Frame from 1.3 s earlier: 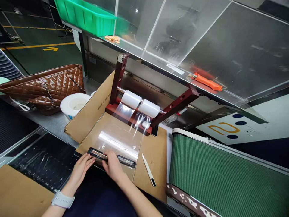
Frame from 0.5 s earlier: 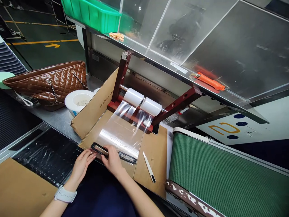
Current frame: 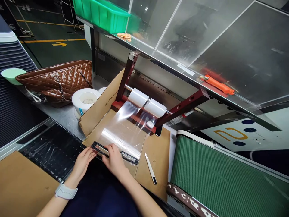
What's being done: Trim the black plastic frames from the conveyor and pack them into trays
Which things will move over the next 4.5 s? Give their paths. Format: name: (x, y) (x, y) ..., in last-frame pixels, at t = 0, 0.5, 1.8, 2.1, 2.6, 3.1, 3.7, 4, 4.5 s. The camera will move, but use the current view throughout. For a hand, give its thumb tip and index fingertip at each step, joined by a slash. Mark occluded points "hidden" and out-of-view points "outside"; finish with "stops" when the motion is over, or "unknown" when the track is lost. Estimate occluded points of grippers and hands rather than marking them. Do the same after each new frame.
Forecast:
left hand: (93, 149)/(93, 147) (91, 149)/(90, 147) (85, 149)/(86, 146) (84, 148)/(84, 146) (116, 155)/(114, 154) (125, 159)/(122, 157) (121, 159)/(117, 158) (120, 161)/(116, 157) (119, 163)/(116, 156)
right hand: (104, 156)/(103, 147) (103, 156)/(102, 147) (104, 159)/(102, 148) (103, 161)/(102, 150) (132, 162)/(130, 154) (133, 168)/(132, 158) (135, 169)/(134, 160) (132, 170)/(129, 161) (130, 169)/(128, 161)

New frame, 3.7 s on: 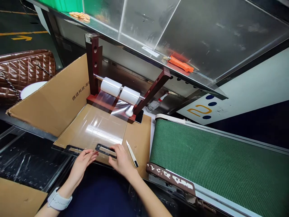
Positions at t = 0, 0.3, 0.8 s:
right hand: (111, 157)/(109, 149) (108, 158)/(104, 150) (106, 158)/(103, 151)

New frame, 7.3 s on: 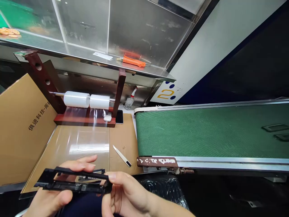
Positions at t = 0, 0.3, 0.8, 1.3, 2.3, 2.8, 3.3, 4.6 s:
black plastic frame: (74, 180) (74, 181) (64, 170) (65, 161) (66, 166) (80, 159) (108, 141) (107, 139)
white utility knife: (122, 156) (122, 156) (122, 156) (121, 152) (126, 166) (133, 168) (147, 164) (153, 137)
left hand: (67, 187)/(75, 165) (63, 188)/(75, 163) (53, 172)/(68, 155) (56, 159)/(68, 150) (51, 168)/(65, 152) (68, 165)/(77, 145) (111, 145)/(107, 134) (105, 130)/(105, 127)
right hand: (110, 172)/(101, 198) (107, 166)/(94, 207) (110, 157)/(103, 161) (123, 153)/(122, 154) (127, 168)/(116, 162) (130, 170)/(121, 160) (142, 161)/(126, 154) (156, 141)/(149, 133)

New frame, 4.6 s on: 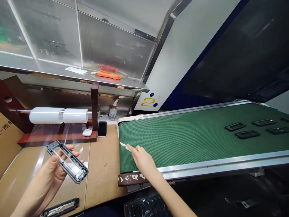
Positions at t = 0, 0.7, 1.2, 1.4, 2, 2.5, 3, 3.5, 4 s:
black plastic frame: (67, 162) (75, 162) (65, 174) (66, 175) (74, 176) (78, 177) (81, 179) (81, 180) (84, 186)
white utility knife: (130, 149) (132, 169) (116, 173) (116, 173) (116, 173) (120, 174) (123, 179) (128, 182) (134, 193)
left hand: (61, 152)/(70, 146) (67, 151)/(80, 143) (56, 158)/(76, 149) (57, 159)/(77, 150) (67, 158)/(83, 151) (73, 159)/(87, 153) (75, 160)/(89, 154) (74, 165)/(88, 155) (78, 172)/(91, 160)
right hand: (134, 153)/(128, 145) (133, 170)/(119, 163) (108, 183)/(97, 179) (108, 184)/(96, 180) (110, 182)/(97, 180) (114, 182)/(101, 182) (117, 187)/(103, 185) (123, 188)/(110, 186) (127, 196)/(114, 193)

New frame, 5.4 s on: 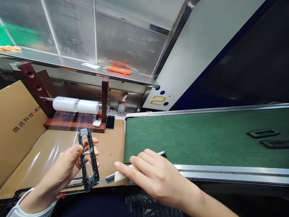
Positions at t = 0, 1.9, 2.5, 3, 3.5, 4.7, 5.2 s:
black plastic frame: (89, 160) (60, 168) outside outside outside hidden outside
white utility knife: (129, 172) (109, 154) (112, 147) stops
orange-handled tool with metal shaft: hidden hidden hidden (58, 197) (52, 200) outside outside
left hand: (84, 144)/(96, 140) (48, 158)/(69, 147) outside outside outside unknown
right hand: (133, 169)/(118, 162) (100, 159)/(102, 147) outside outside/(63, 204) (57, 201)/(53, 195) outside outside

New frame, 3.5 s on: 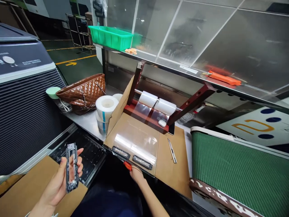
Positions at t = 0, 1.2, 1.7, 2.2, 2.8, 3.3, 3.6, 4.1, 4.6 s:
black plastic frame: (72, 167) (37, 165) (55, 159) (71, 161) (95, 162) (141, 165) (154, 171) (175, 167) (150, 148)
orange-handled tool with metal shaft: (128, 166) (84, 174) (87, 176) (109, 169) hidden hidden hidden hidden hidden
left hand: (68, 154)/(81, 149) (44, 164)/(48, 152) (59, 162)/(60, 151) (69, 151)/(74, 146) (86, 154)/(95, 148) (125, 150)/(130, 141) (145, 154)/(145, 146) (162, 162)/(155, 152) (120, 127)/(119, 131)
right hand: (131, 168)/(127, 162) (82, 181)/(90, 183) (84, 187)/(92, 185) (111, 177)/(109, 166) (124, 179)/(123, 173) (153, 170)/(141, 189) (160, 174)/(157, 195) (189, 181)/(175, 162) (148, 150)/(148, 144)

